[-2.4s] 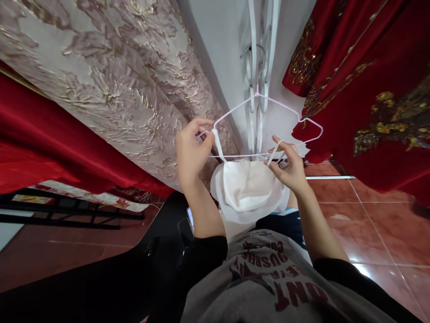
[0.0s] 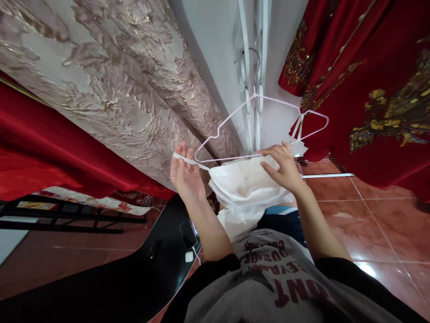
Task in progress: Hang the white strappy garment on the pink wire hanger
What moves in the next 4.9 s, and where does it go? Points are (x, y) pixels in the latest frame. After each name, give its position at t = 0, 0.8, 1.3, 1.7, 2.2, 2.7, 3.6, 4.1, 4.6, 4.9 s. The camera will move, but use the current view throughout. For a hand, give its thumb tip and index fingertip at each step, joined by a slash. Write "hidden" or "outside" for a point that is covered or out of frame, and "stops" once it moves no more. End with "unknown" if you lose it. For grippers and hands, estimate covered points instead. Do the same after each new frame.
white strappy garment: (245, 190) (253, 186) (253, 187) (260, 184) (246, 191) (244, 190) (258, 184) (250, 189) stops
left hand: (180, 158)/(182, 147) (218, 153)/(223, 159) (215, 151)/(220, 159) (216, 152)/(220, 159) (215, 160)/(215, 154) (195, 142)/(199, 138) (205, 148)/(207, 154) (209, 150)/(203, 155) (229, 160)/(232, 164) (181, 152)/(183, 145)
right hand: (262, 162)/(258, 156) (294, 142)/(295, 132) (286, 136)/(278, 133) (317, 128)/(339, 109) (258, 156)/(256, 154) (265, 159)/(263, 158) (313, 138)/(318, 127) (279, 130)/(282, 113) (259, 157)/(254, 153) (259, 161)/(252, 155)

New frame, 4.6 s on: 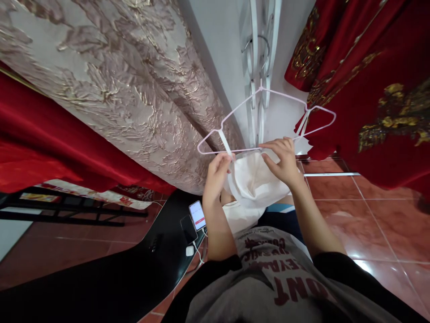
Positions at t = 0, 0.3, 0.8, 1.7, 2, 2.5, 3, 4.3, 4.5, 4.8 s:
white strappy garment: (254, 185) (256, 187) (257, 183) (263, 181) (264, 184) (251, 186) (253, 189) (259, 186) (258, 186) (255, 184)
left hand: (233, 157)/(235, 161) (184, 147)/(186, 139) (210, 147)/(216, 155) (210, 148)/(213, 157) (214, 149)/(217, 157) (192, 161)/(187, 153) (216, 130)/(217, 135) (217, 146)/(219, 152) (220, 147)/(223, 152) (232, 159)/(235, 159)
right hand: (263, 154)/(258, 149) (263, 158)/(257, 152) (289, 148)/(297, 131) (351, 122)/(364, 106) (306, 143)/(305, 135) (279, 153)/(274, 154) (278, 156)/(276, 156) (298, 118)/(301, 114) (274, 145)/(268, 131) (261, 155)/(257, 149)

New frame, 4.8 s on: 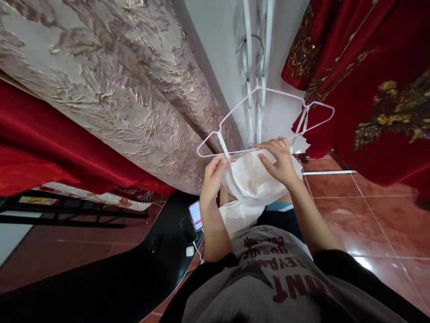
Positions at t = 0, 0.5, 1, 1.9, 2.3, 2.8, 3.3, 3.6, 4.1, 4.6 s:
white strappy garment: (253, 184) (243, 187) (252, 185) (262, 185) (248, 188) (249, 189) (251, 188) (258, 185) (254, 185) (250, 184)
left hand: (228, 159)/(233, 160) (199, 154)/(197, 150) (214, 149)/(219, 154) (219, 150)/(223, 156) (201, 161)/(202, 156) (210, 132)/(215, 135) (211, 144)/(208, 145) (214, 147)/(216, 150) (216, 148)/(217, 152) (227, 158)/(231, 158)
right hand: (258, 155)/(253, 149) (257, 160)/(251, 152) (295, 139)/(290, 133) (301, 139)/(297, 138) (266, 153)/(261, 154) (266, 154)/(264, 155) (263, 156)/(258, 152) (311, 141)/(329, 124) (301, 117)/(309, 106) (261, 157)/(255, 150)

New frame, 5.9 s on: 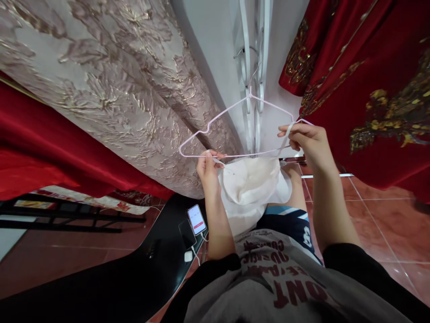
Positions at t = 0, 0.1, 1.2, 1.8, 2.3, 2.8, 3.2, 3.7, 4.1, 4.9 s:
pink wire hanger: (251, 126) (251, 125) (251, 125) (253, 123) (254, 125) (254, 125) (254, 125) (256, 125) (254, 126) (260, 124)
white strappy garment: (251, 188) (252, 187) (243, 191) (243, 186) (250, 189) (254, 190) (262, 182) (261, 185) (256, 187) (253, 189)
left hand: (210, 150)/(214, 155) (210, 150)/(215, 155) (182, 163)/(180, 155) (194, 139)/(196, 136) (204, 133)/(206, 137) (215, 151)/(219, 152) (215, 152)/(221, 155) (217, 151)/(221, 155) (216, 150)/(219, 155) (219, 164)/(223, 163)
right hand: (287, 134)/(281, 131) (291, 129)/(289, 120) (266, 162)/(263, 155) (267, 160)/(263, 152) (270, 160)/(264, 153) (291, 150)/(294, 139) (299, 125)/(299, 119) (305, 125)/(306, 124) (296, 127)/(300, 123) (264, 157)/(258, 152)

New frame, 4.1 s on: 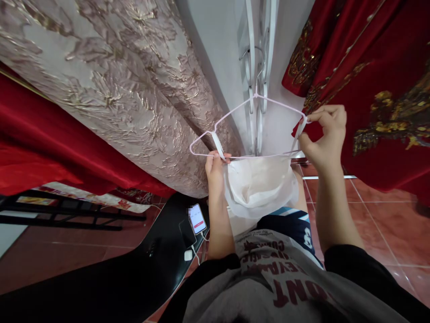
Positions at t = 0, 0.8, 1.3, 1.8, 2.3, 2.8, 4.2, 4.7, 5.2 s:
white strappy garment: (258, 188) (255, 189) (247, 189) (252, 188) (264, 183) (248, 188) (260, 185) (254, 190) (254, 188)
left hand: (219, 150)/(221, 155) (221, 164)/(226, 163) (211, 155)/(213, 154) (212, 153)/(215, 157) (215, 154)/(217, 157) (198, 164)/(195, 157) (213, 152)/(214, 156) (215, 152)/(216, 158) (228, 163)/(233, 167)
right hand: (299, 128)/(304, 124) (267, 158)/(260, 153) (261, 165)/(255, 154) (291, 140)/(291, 141) (340, 136)/(349, 127) (272, 154)/(269, 152) (310, 144)/(335, 123) (294, 134)/(295, 121) (264, 159)/(258, 153)

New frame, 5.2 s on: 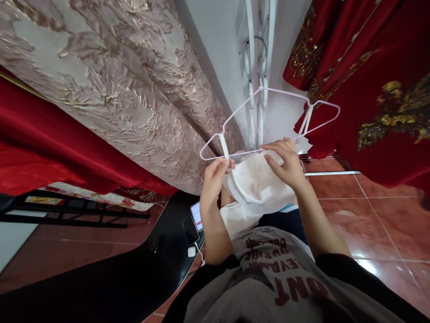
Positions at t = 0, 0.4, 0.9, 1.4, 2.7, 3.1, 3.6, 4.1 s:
pink wire hanger: (265, 119) (262, 123) (257, 121) (254, 123) (260, 121) (264, 121) (262, 120) (259, 121)
white strappy garment: (255, 186) (247, 188) (255, 185) (255, 185) (245, 189) (254, 188) (252, 188) (264, 182)
left hand: (229, 160)/(233, 165) (184, 152)/(181, 145) (215, 150)/(220, 155) (212, 148)/(217, 154) (208, 142)/(216, 138) (224, 137)/(224, 141) (211, 147)/(220, 153) (210, 144)/(213, 151)
right hand: (265, 156)/(259, 149) (264, 160)/(257, 152) (294, 142)/(302, 124) (302, 121)/(297, 116) (260, 156)/(257, 149) (265, 154)/(262, 149) (261, 154)/(258, 145) (316, 119)/(316, 117)

